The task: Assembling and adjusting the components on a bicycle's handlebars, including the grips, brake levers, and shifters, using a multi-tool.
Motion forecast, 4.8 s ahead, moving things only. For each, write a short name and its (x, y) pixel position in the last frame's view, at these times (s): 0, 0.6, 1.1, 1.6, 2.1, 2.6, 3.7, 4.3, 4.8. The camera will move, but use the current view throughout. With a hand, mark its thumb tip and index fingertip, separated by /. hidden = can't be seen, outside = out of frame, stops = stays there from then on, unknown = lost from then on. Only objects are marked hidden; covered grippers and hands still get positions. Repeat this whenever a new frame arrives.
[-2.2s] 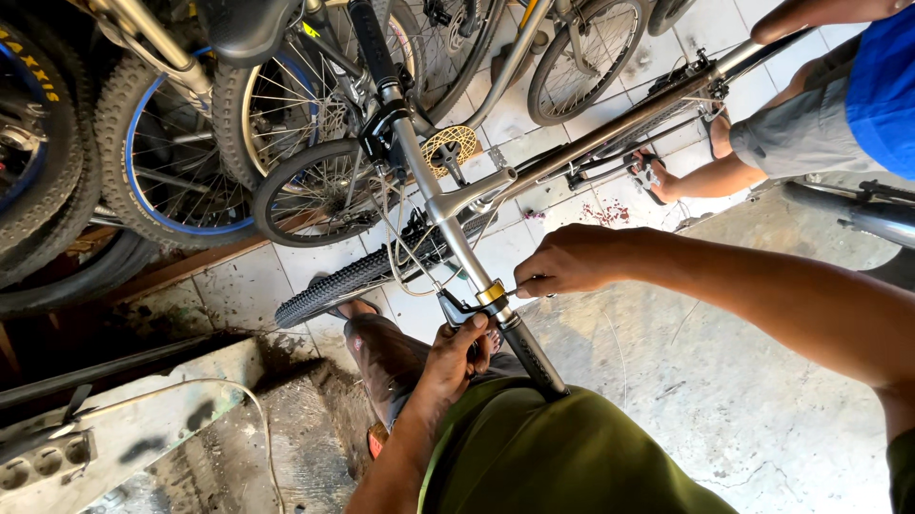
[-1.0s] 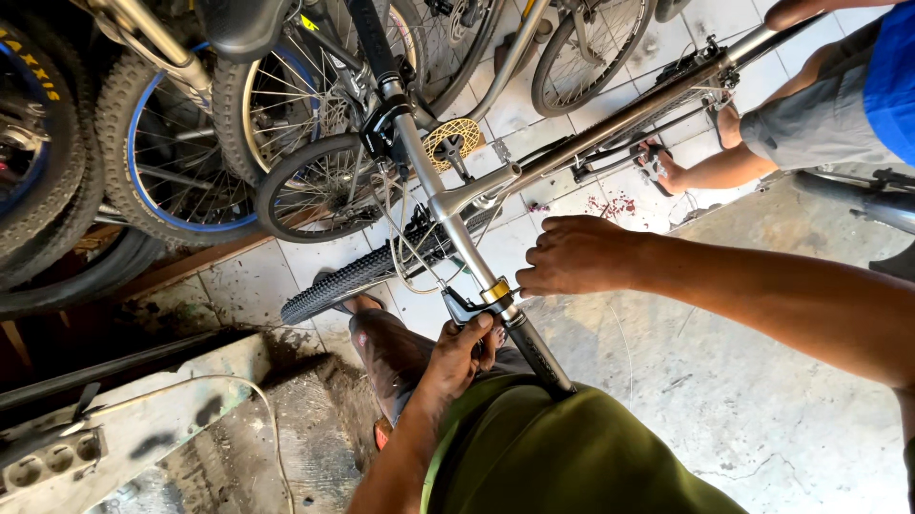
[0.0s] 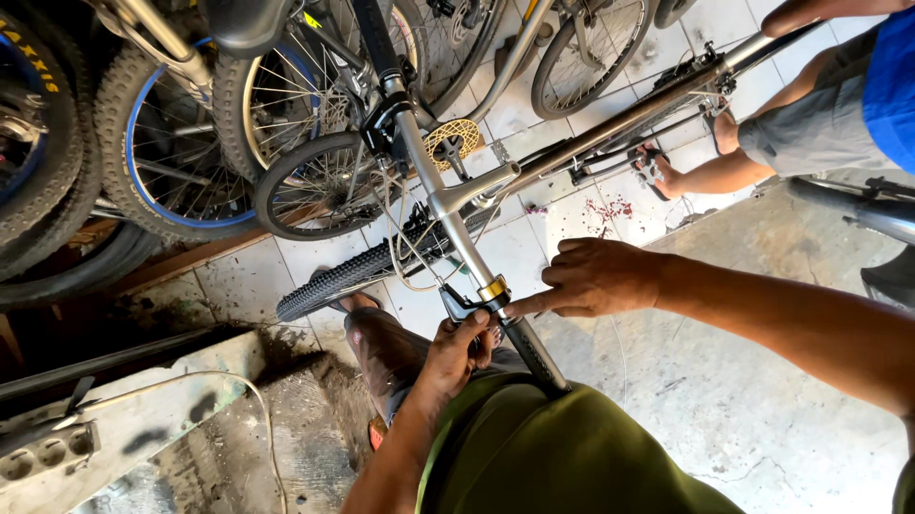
folding multi-tool: (545, 277) (542, 281) (584, 287) (557, 286) (532, 284) (535, 325) hidden hidden hidden
right hand: (551, 302)/(509, 309) (534, 286)/(521, 291) (526, 286)/(523, 298) (533, 285)/(531, 279) (550, 274)/(550, 272) (526, 336)/(536, 321) (541, 310)/(516, 309) (549, 303)/(527, 309) (550, 297)/(539, 304)

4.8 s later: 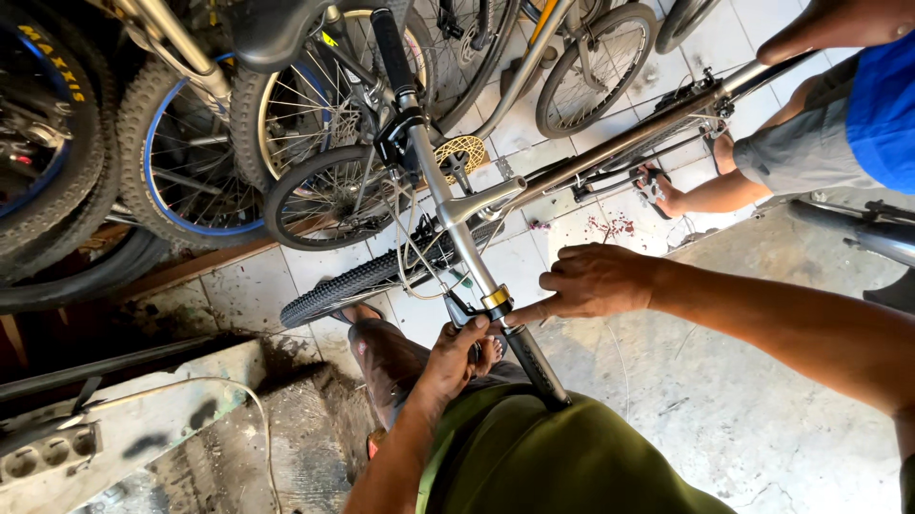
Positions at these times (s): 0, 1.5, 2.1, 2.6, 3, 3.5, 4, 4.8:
folding multi-tool: hidden hidden (547, 275) (540, 295) (531, 296) (527, 298) (543, 303) (551, 294)
left hand: (490, 317)/(494, 358) (490, 325)/(508, 338) (492, 319)/(505, 337) (488, 324)/(503, 333) (485, 328)/(499, 335) (489, 328)/(499, 343) (491, 325)/(500, 348) (485, 313)/(496, 321)
right hand: (555, 304)/(544, 312) (456, 108)/(406, 99) (553, 278)/(550, 284) (536, 291)/(531, 289) (538, 291)/(528, 289) (533, 299)/(532, 298) (548, 309)/(534, 293) (546, 317)/(539, 300)

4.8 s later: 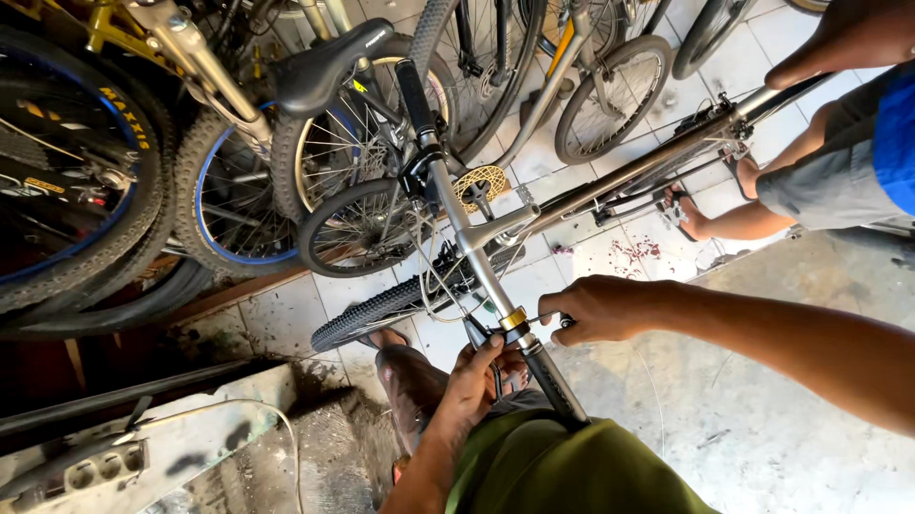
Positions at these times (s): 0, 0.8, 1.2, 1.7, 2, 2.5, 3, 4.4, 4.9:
silver mountain bicycle: (520, 227) (520, 228) (520, 227) (520, 224) (520, 226) (518, 226) (518, 228) (516, 216) (498, 214)
folding multi-tool: (562, 320) (560, 325) (560, 325) (569, 317) (566, 321) (551, 316) (560, 324) (644, 320) (511, 203)
left hand: (500, 339)/(511, 346) (501, 340)/(511, 359) (500, 343)/(508, 359) (503, 340)/(506, 356) (503, 340)/(516, 349) (501, 344)/(511, 351) (502, 344)/(509, 355) (477, 320)/(479, 342) (467, 334)/(483, 360)
right hand: (558, 342)/(551, 326) (564, 331)/(552, 315) (560, 335)/(552, 319) (564, 325)/(551, 308) (557, 322)/(554, 312) (548, 317)/(559, 313) (553, 320)/(556, 316) (630, 331)/(635, 336) (490, 224)/(487, 200)

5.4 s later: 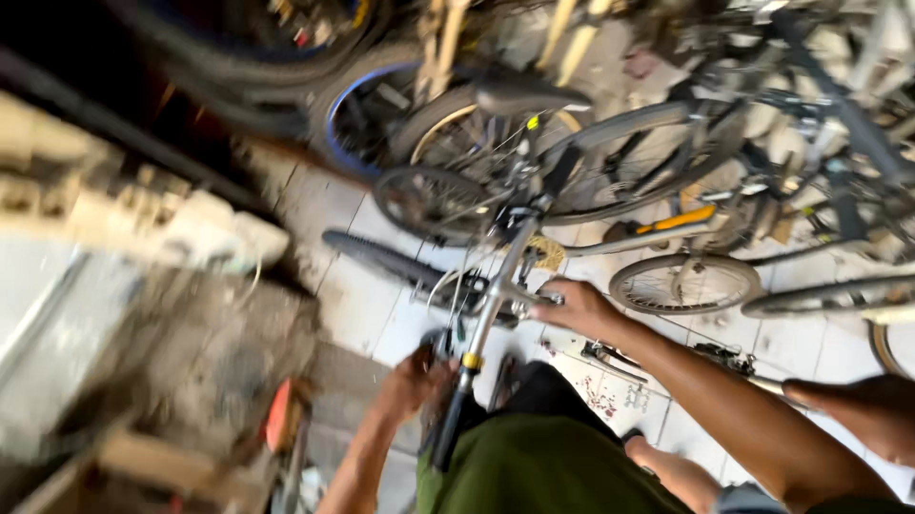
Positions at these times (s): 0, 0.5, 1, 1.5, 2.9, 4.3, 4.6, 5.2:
silver mountain bicycle: (529, 303) (539, 317) (544, 323) (557, 322) (571, 248) (558, 240) stops
folding multi-tool: (552, 298) (550, 291) (555, 298) (577, 285) (570, 341) (536, 285) (539, 289) (550, 291)
left hand: (453, 361)/(444, 356) (487, 411)/(424, 374) (490, 415)/(436, 386) (495, 414)/(440, 386) (503, 322)/(460, 286) (498, 284)/(473, 265) (501, 274)/(490, 272) (504, 272)/(496, 263)
right hand: (533, 313)/(538, 302) (538, 306)/(548, 295) (544, 319)/(552, 309) (565, 295)/(571, 291) (551, 348)/(541, 328) (532, 294)/(530, 289) (536, 293)/(532, 298) (555, 306)/(540, 289)

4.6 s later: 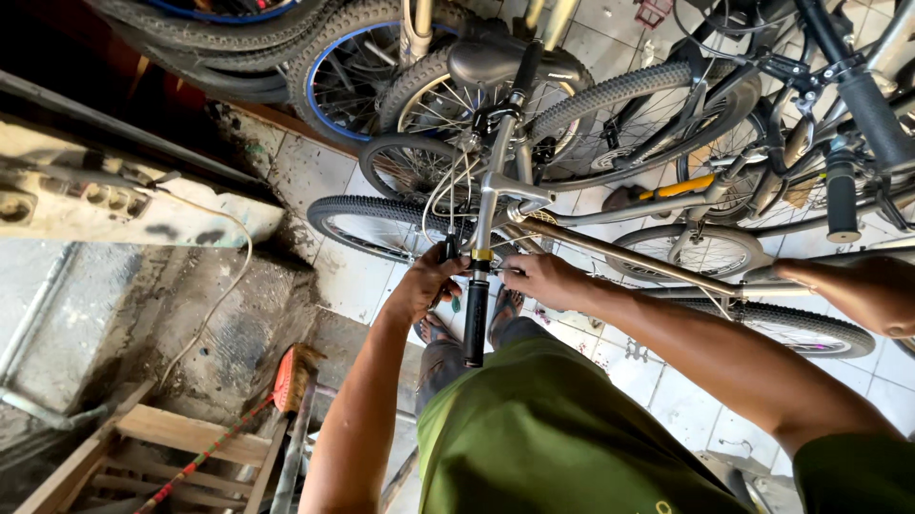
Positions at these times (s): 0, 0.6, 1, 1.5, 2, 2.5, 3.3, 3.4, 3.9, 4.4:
folding multi-tool: (512, 273) (522, 274) (518, 269) (512, 265) (508, 259) stops
left hand: (470, 260)/(463, 255) (474, 257)/(470, 245) (473, 255)/(469, 244) (494, 296)/(471, 273) (494, 291)/(472, 269) (500, 294)/(479, 271) (480, 255)/(448, 240) (479, 261)/(446, 237) (479, 260)/(471, 234) (477, 261)/(472, 241)
right hand: (507, 278)/(506, 281) (526, 291)/(513, 272) (516, 276)/(503, 273) (519, 269)/(511, 268) (520, 262)/(509, 261) (523, 267)/(513, 266) (524, 261)/(514, 262) (525, 259)/(515, 262) (524, 263)/(513, 261) (520, 261)/(511, 255)

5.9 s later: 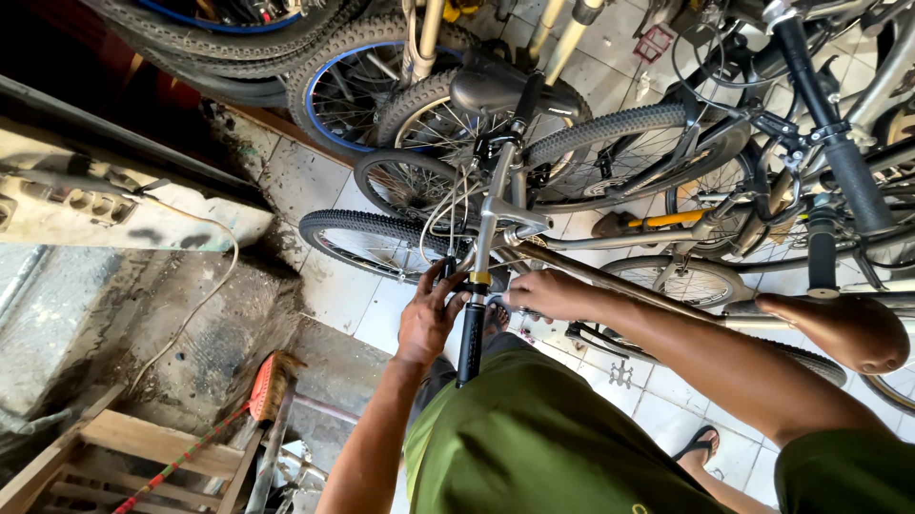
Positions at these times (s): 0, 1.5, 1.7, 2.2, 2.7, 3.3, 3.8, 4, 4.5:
silver mountain bicycle: (523, 246) (501, 275) (485, 288) (454, 307) (447, 311) (458, 312) (453, 322) stops
left hand: (469, 293)/(466, 275) (440, 372)/(426, 342) (423, 388)/(411, 355) (401, 381)/(382, 390) (400, 393)/(385, 397) (371, 337)/(376, 349) (363, 347)/(371, 357) (363, 384)/(360, 381) (411, 392)/(374, 381)
right hand: (510, 296)/(516, 310) (516, 190)/(490, 156) (506, 198)/(472, 169) (483, 232)/(453, 201) (480, 234)/(447, 206) (479, 237)/(451, 208) (480, 244)/(451, 219) (478, 247)/(454, 218) (486, 351)/(485, 359)

